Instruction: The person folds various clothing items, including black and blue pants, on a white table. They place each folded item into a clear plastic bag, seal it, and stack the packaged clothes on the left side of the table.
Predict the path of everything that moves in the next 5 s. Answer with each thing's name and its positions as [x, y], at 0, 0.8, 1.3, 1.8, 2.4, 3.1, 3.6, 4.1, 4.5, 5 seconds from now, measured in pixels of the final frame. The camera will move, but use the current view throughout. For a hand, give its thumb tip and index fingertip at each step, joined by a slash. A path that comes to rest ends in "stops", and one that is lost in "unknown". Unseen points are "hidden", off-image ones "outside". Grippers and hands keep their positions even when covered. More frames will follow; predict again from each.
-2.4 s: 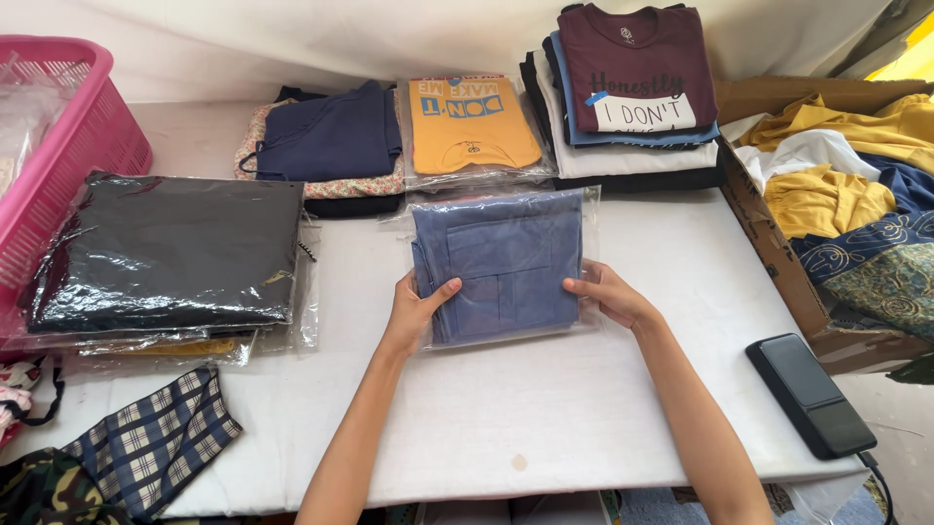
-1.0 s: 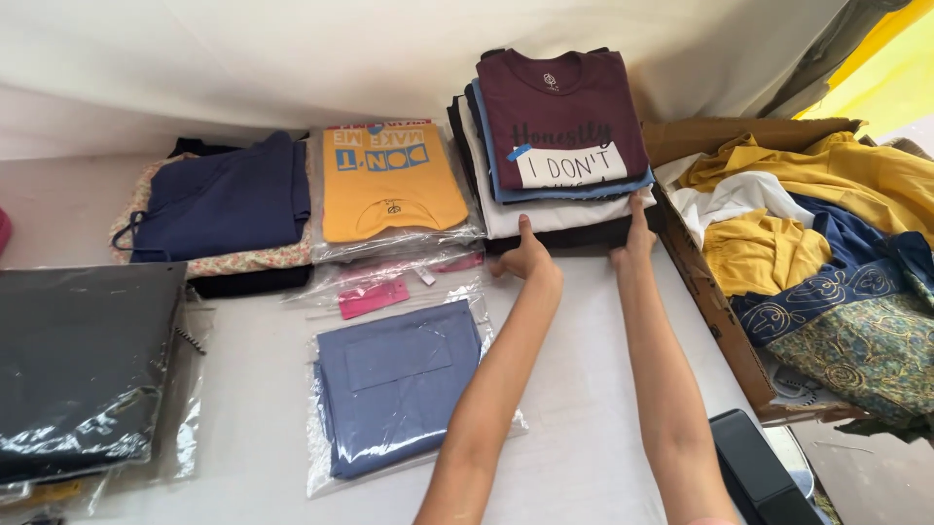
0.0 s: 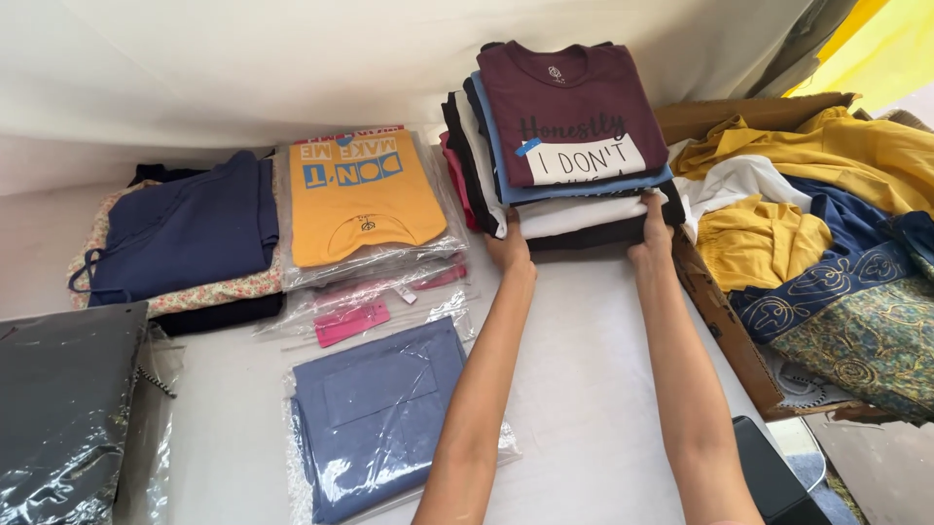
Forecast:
T-shirt stack with maroon top: [569, 137] [587, 142] stops
bagged shirt stack with yellow DON'T top: [365, 201] [366, 199] [376, 200] [409, 194] stops
folded clothes stack with navy top: [181, 238] [181, 238] [181, 238] [181, 238] [190, 236] [186, 237] [190, 236] [230, 224] [257, 215] [235, 221]
left hand: [512, 210]/[493, 215] [313, 258]/[283, 267] [337, 257]/[300, 261] [368, 250]/[338, 237] [263, 285]/[233, 322] [209, 256]/[244, 282] [237, 269]/[199, 313] [187, 208]/[111, 232] [262, 183]/[260, 189] [260, 189]/[244, 166]
right hand: [646, 194]/[645, 206] [505, 228]/[500, 233] [473, 250]/[480, 251] [505, 236]/[514, 241] [311, 312]/[292, 232] [283, 265]/[258, 248] [306, 292]/[262, 248] [304, 301]/[270, 245] [304, 292]/[283, 248] [301, 290]/[276, 244]

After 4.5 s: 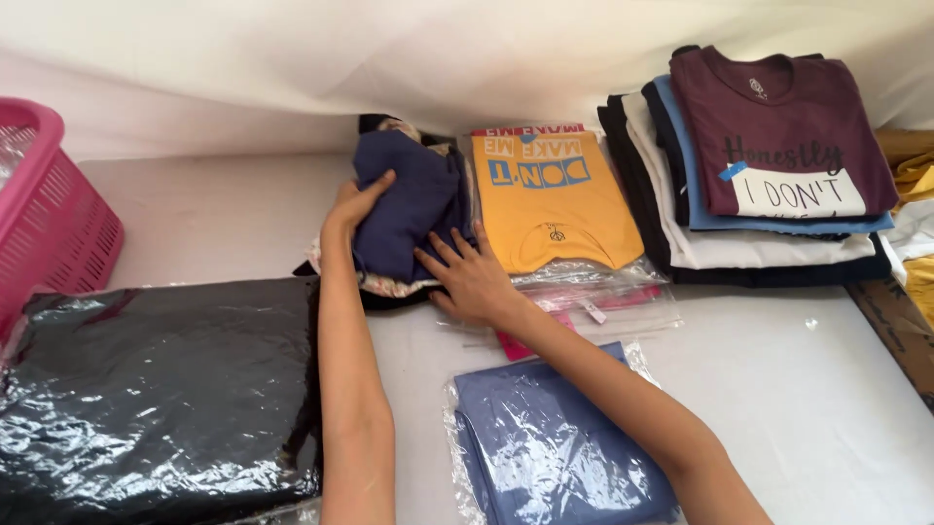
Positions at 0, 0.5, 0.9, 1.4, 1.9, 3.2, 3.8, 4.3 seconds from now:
blue pants in clear bag: [555, 448] [555, 448] [555, 448] [580, 443] [582, 453] [210, 214] [232, 222] [226, 238]
folded clothes stack with navy top: [401, 211] [376, 215] [373, 219] [400, 228] stops
left hand: [390, 175]/[379, 179] [388, 181]/[371, 155] [397, 195]/[368, 156] [494, 447]/[455, 395] [514, 442]/[497, 420] [190, 229]/[180, 239] [291, 232]/[270, 214] [336, 194]/[309, 209]
right hand: [434, 296]/[419, 248] [431, 294]/[412, 243] [421, 298]/[417, 243] [635, 386]/[665, 336] [633, 407]/[647, 344] [611, 397]/[604, 377] [610, 395]/[603, 376] [591, 398]/[587, 378]

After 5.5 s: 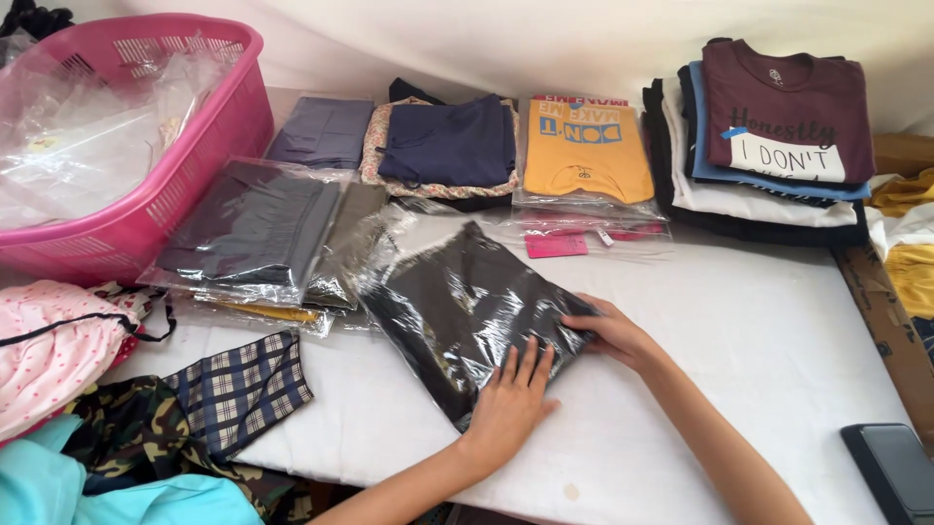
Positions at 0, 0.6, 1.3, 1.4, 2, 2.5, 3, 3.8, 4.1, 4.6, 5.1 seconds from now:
black pants in clear bag: [474, 318] [518, 350] [586, 309] [598, 314] [647, 339] [646, 333] [625, 356] [604, 368] [595, 371] [576, 361] [579, 366]
left hand: [554, 403]/[546, 347] [414, 324]/[368, 311] [480, 223]/[484, 232] [487, 228]/[491, 231] [587, 308]/[583, 228] [557, 214]/[524, 185] [556, 249]/[530, 208] [565, 355]/[546, 301] [548, 307]/[529, 265] [519, 269]/[509, 272] [562, 293]/[565, 253]
right hand: [564, 320]/[556, 303] [530, 246]/[539, 235] [705, 186]/[690, 198] [721, 183]/[719, 193] [741, 237]/[728, 208] [770, 229]/[776, 212] [738, 267]/[741, 210] [685, 325]/[681, 300] [673, 322]/[667, 285] [640, 283]/[633, 263] [632, 286]/[612, 248]

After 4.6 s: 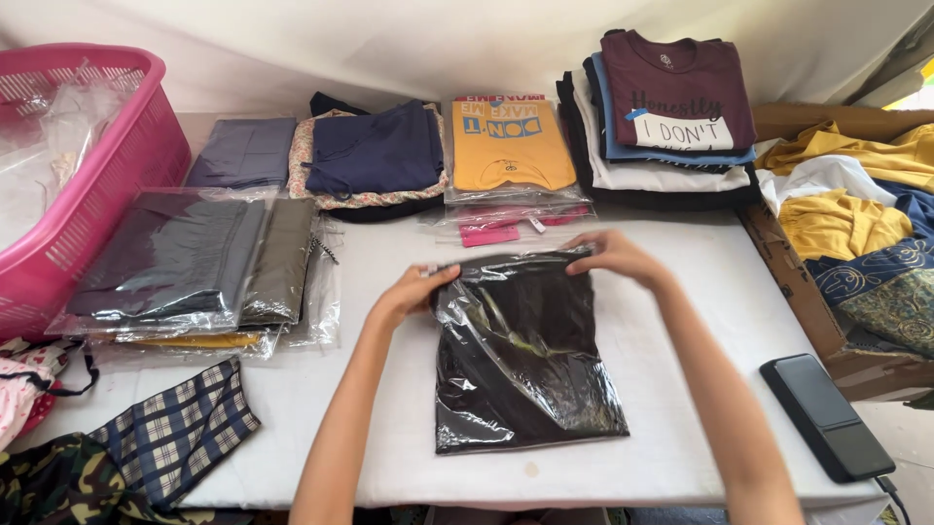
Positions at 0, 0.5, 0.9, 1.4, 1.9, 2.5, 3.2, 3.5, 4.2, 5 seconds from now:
black pants in clear bag: [522, 353] [525, 358] [545, 368] [436, 266] [238, 114] [257, 145] stops
bagged gray and olive pants: [193, 260] [193, 260] [193, 260] [193, 260] [193, 260] [193, 260] [193, 260] [193, 260] [193, 260] [217, 257]
left hand: [458, 272]/[451, 276] [501, 289]/[500, 250] [500, 335]/[510, 300] [391, 238]/[396, 227] [212, 130]/[188, 136] [254, 154]/[198, 194] [238, 168]/[201, 201] [250, 106]/[196, 99] [200, 131]/[181, 138] [334, 232]/[273, 210]
right hand: [572, 270]/[564, 252] [564, 273]/[542, 240] [577, 273]/[537, 230] [547, 243]/[550, 226] [521, 309]/[525, 274] [526, 310]/[531, 273] [526, 310]/[530, 273] [527, 313]/[532, 279] [523, 307]/[525, 279] [530, 304]/[533, 277]

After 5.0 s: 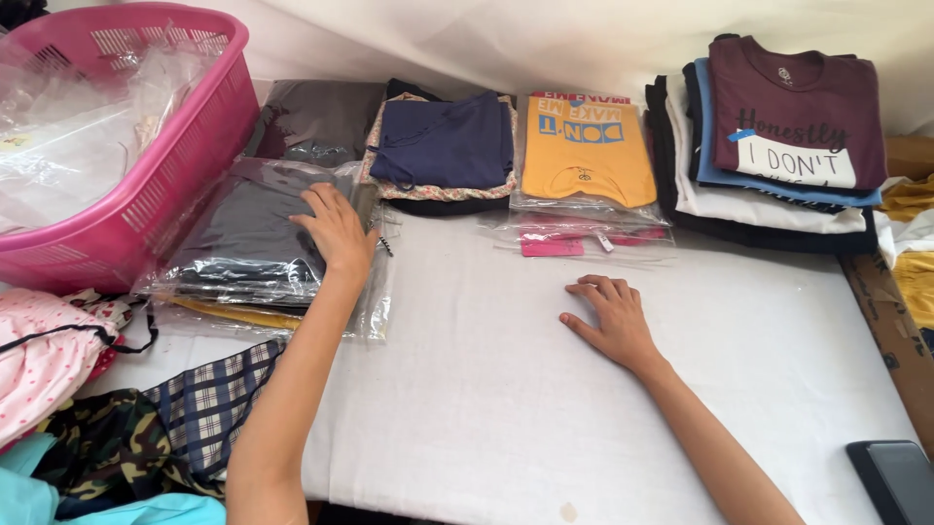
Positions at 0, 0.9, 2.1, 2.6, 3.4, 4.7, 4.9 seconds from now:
bagged gray and olive pants: [266, 233] [463, 323] [511, 356] [512, 363] [518, 360] [324, 149] [313, 143]
left hand: [378, 219]/[323, 192] [515, 375]/[523, 327] [451, 360]/[435, 319] [422, 335]/[363, 297] [458, 367]/[433, 341] [444, 355]/[427, 346] [446, 351]/[434, 342]
right hand: [564, 318]/[571, 291] [585, 275]/[536, 301] [645, 357]/[585, 311] [570, 353]/[565, 312] [573, 336]/[571, 299] [363, 129]/[408, 108] [338, 188]/[341, 132]

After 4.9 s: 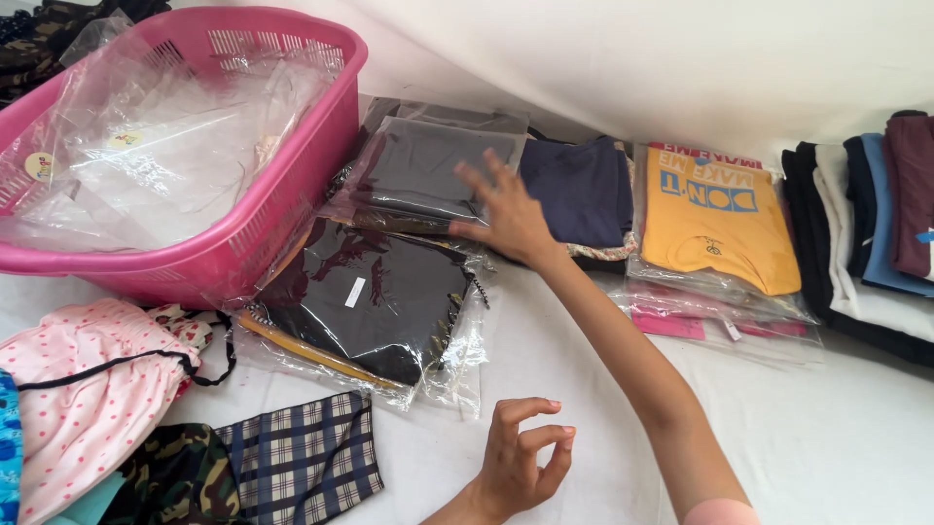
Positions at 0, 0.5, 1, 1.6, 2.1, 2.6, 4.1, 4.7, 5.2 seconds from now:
bagged gray and olive pants: [435, 168] [412, 151] [431, 162] stops
bagged black garment with white label: [360, 296] [360, 296] [360, 296] [360, 296] [365, 268] [366, 265] [529, 386] [540, 411] [552, 435]
bagged mustard yellow garment: [306, 353] [306, 353] [306, 353] [306, 353] [311, 324] [312, 321] [451, 434] [459, 456] [459, 456]
left hand: [565, 434]/[561, 428] [562, 445]/[569, 440] [464, 336]/[452, 305] [394, 340]/[328, 330] [382, 313]/[376, 323] [379, 306]/[344, 319] [471, 323]/[470, 300] [478, 302]/[475, 301] [476, 321]/[463, 280]
right hand: [452, 219]/[466, 159] [434, 208]/[420, 173] [504, 308]/[507, 260] [509, 325]/[503, 317] [486, 319]/[479, 314] [503, 332]/[496, 319] [596, 332]/[600, 291] [621, 310]/[597, 287] [644, 311]/[682, 239]

